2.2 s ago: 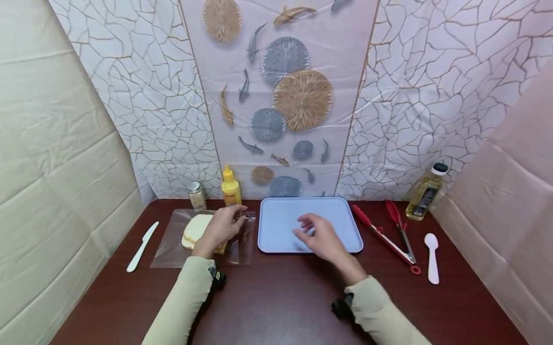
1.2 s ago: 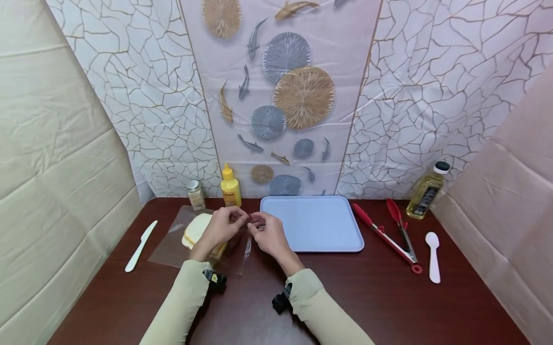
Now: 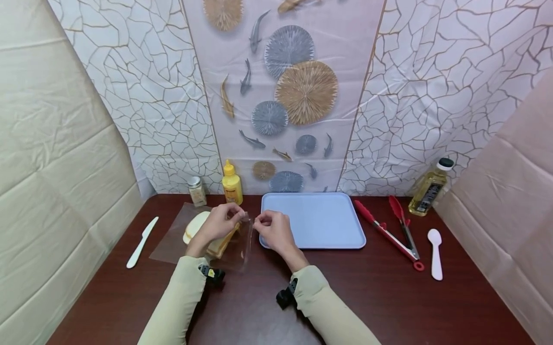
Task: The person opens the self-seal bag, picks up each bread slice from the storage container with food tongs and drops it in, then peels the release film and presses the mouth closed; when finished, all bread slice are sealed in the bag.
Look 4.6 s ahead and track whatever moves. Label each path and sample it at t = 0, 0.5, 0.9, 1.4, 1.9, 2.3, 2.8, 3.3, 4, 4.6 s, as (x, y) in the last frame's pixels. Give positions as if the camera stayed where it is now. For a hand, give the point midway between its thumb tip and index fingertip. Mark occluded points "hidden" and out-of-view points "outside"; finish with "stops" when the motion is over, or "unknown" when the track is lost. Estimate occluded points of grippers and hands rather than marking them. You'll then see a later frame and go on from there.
thin clear release film strip: hidden hidden hidden hidden hidden (255, 242) (255, 243) (265, 239) (280, 247) (291, 255)
right hand: (261, 220) (258, 218) (258, 219) (262, 220) (261, 220) (260, 215) (262, 218) (278, 225) (307, 240) (326, 253)

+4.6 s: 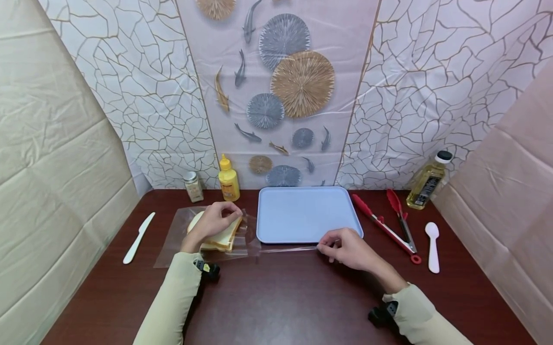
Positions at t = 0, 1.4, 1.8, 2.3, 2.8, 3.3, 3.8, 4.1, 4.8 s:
clear self-seal bag with bread slices: (206, 235) (205, 234) (207, 228) (212, 223) (227, 215) (261, 205) (293, 213) (296, 219) (294, 221)
thin clear release film strip: (288, 250) (309, 258) stops
left hand: (247, 213) (245, 209) (238, 192) (231, 183) (224, 172) (229, 164) (264, 180) (258, 176) (252, 175)
right hand: (324, 248) (338, 237) (281, 258) (244, 238) (260, 214) (307, 183) (332, 187) (343, 179) (345, 178)

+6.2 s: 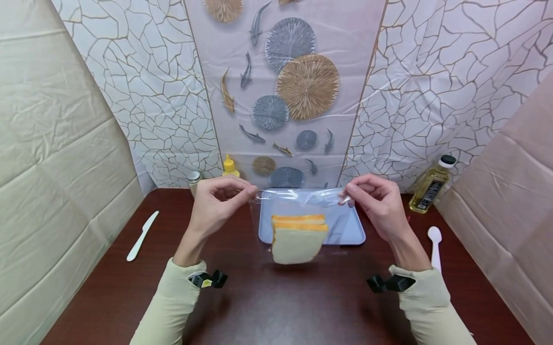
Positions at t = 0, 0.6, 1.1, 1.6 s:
clear self-seal bag with bread slices: (299, 231) (300, 226) (266, 223) (219, 238)
left hand: (259, 192) (260, 193) (229, 188) (203, 190)
right hand: (353, 189) (347, 187) (314, 187) (264, 193)

